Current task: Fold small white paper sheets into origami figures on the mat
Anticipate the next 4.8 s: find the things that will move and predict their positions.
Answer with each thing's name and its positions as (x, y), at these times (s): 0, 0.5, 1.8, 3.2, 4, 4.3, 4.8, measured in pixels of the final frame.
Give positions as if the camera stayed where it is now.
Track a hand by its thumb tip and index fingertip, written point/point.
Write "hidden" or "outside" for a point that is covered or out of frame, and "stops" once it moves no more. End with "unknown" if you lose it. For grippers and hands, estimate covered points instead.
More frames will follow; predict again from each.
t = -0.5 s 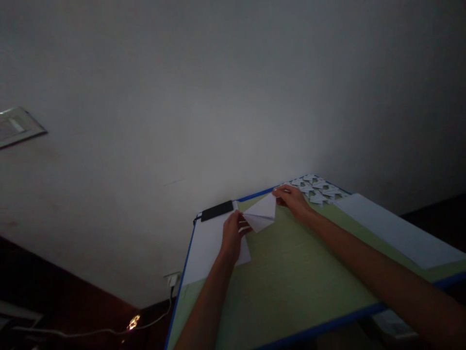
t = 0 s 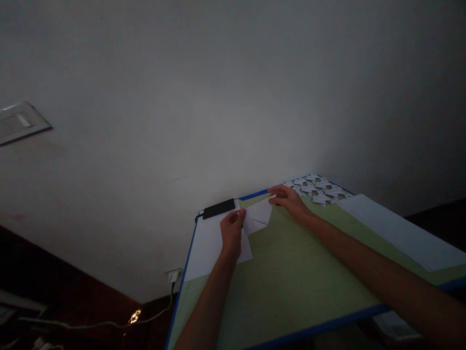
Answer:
folded white origami paper: (258, 216) (261, 226) (246, 215) (264, 217) (261, 219) (258, 215) (259, 216)
left hand: (246, 210)/(246, 212) (254, 212)/(255, 215) (229, 206)/(230, 211) (256, 214)/(251, 215) (256, 214)/(257, 220) (251, 210)/(255, 216) (255, 210)/(256, 226)
right hand: (269, 199)/(269, 193) (258, 214)/(257, 216) (265, 215)/(259, 197) (267, 195)/(270, 204) (261, 211)/(261, 201) (259, 210)/(264, 190) (255, 210)/(256, 209)

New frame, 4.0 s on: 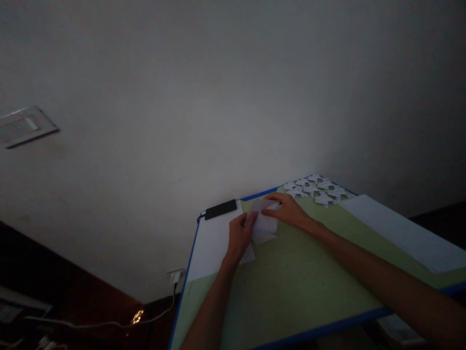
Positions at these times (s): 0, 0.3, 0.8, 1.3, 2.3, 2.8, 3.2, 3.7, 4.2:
folded white origami paper: (264, 220) (260, 216) (261, 217) (257, 222) (253, 221) (258, 205) (258, 207) (256, 208) (252, 207)
left hand: (258, 214)/(259, 221) (253, 211)/(257, 217) (257, 211)/(258, 227) (254, 211)/(254, 223) (237, 204)/(252, 210) (259, 214)/(254, 204) (255, 211)/(255, 207) (248, 210)/(247, 209) (241, 208)/(242, 209)
right hand: (263, 211)/(263, 202) (261, 211)/(266, 191) (258, 211)/(258, 210) (257, 212)/(256, 217) (258, 216)/(248, 211) (262, 203)/(261, 193) (260, 203)/(259, 193) (263, 202)/(265, 189) (266, 206)/(264, 189)

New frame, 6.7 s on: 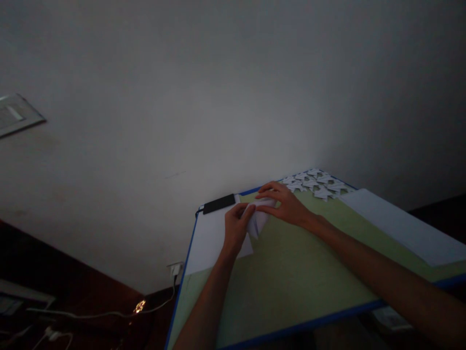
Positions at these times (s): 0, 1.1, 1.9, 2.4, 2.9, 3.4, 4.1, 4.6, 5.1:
folded white origami paper: (258, 217) (258, 218) (259, 217) (257, 217) (249, 208) (240, 204) (242, 205) (246, 206) (246, 206)
left hand: (255, 207)/(255, 207) (256, 207)/(257, 207) (255, 207)/(256, 207) (254, 206)/(255, 206) (242, 201)/(242, 202) (232, 200)/(232, 202) (233, 203)/(234, 205) stops
right hand: (258, 207)/(257, 201) (259, 203)/(263, 205) (258, 203)/(263, 205) (259, 205)/(258, 202) (250, 222)/(247, 208) (248, 221)/(249, 212) (245, 217)/(247, 214) (247, 214)/(251, 215) (249, 207)/(257, 218)

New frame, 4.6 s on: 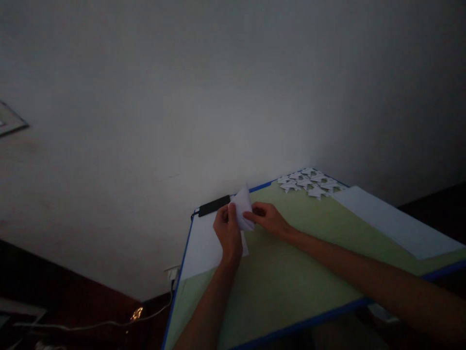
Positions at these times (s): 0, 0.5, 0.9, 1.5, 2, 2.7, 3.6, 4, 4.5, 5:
folded white origami paper: (242, 208) (243, 208) (245, 209) (248, 210) (252, 212) (251, 211) (253, 212) (255, 212) (246, 208) (254, 207)
left hand: (233, 205)/(235, 206) (233, 204)/(233, 207) (236, 204)/(237, 207) (239, 204)/(240, 206) (242, 205)/(244, 206) (240, 205)/(241, 206) (244, 206)/(245, 207) (245, 206)/(246, 207) (237, 204)/(237, 205) (244, 206)/(244, 211)
right hand: (243, 216)/(248, 216) (246, 209)/(254, 220) (250, 203)/(254, 214) (253, 199)/(255, 200) (258, 194)/(257, 194) (253, 203)/(253, 198) (260, 188)/(258, 195) (262, 186)/(262, 189) (252, 200)/(253, 204) (257, 192)/(259, 199)

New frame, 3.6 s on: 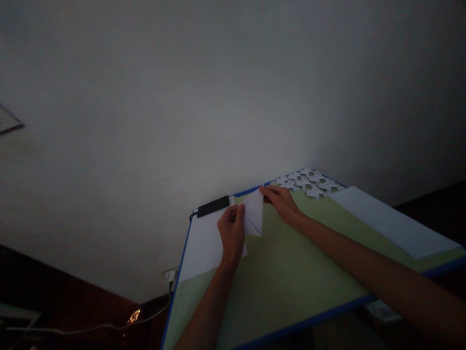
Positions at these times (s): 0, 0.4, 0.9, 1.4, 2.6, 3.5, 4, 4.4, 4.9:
folded white origami paper: (253, 212) (254, 212) (245, 208) (253, 207) (253, 205) (251, 206) (250, 202) (253, 201) (255, 197)
left hand: (244, 206)/(244, 207) (244, 206)/(245, 207) (236, 204)/(237, 205) (244, 206)/(243, 211) (247, 207)/(246, 212) (248, 207)/(245, 207) (243, 206)/(240, 210) (246, 207)/(242, 209) (237, 212)/(233, 207)
right hand: (260, 188)/(258, 195) (262, 186)/(261, 189) (252, 200)/(253, 204) (256, 192)/(258, 199) (257, 193)/(265, 205) (252, 199)/(250, 188) (257, 191)/(255, 189) (262, 188)/(266, 183) (263, 193)/(262, 186)

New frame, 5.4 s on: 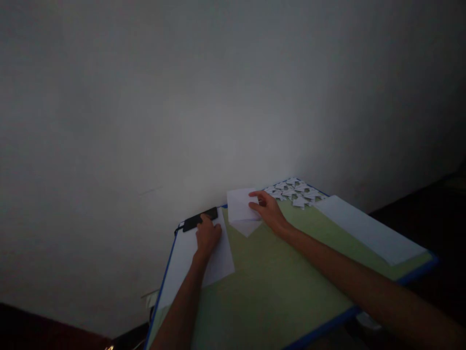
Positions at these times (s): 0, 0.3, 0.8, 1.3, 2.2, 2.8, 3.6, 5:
folded white origami paper: (244, 209) (244, 211) (233, 218) (229, 219) (232, 222) (232, 221) (230, 215) (231, 222)
left hand: (215, 225)/(211, 218) (216, 220)/(213, 216) (235, 221)/(231, 217) (231, 222)/(226, 221) (234, 224)/(231, 219) (233, 224)/(229, 219) (241, 225)/(238, 222) (234, 222)/(233, 221)
right hand: (251, 204)/(250, 196) (250, 206)/(249, 198) (241, 224)/(237, 202) (241, 219)/(234, 205) (240, 210)/(243, 219) (242, 211)/(240, 205) (242, 212)/(237, 201) (238, 218)/(236, 215)

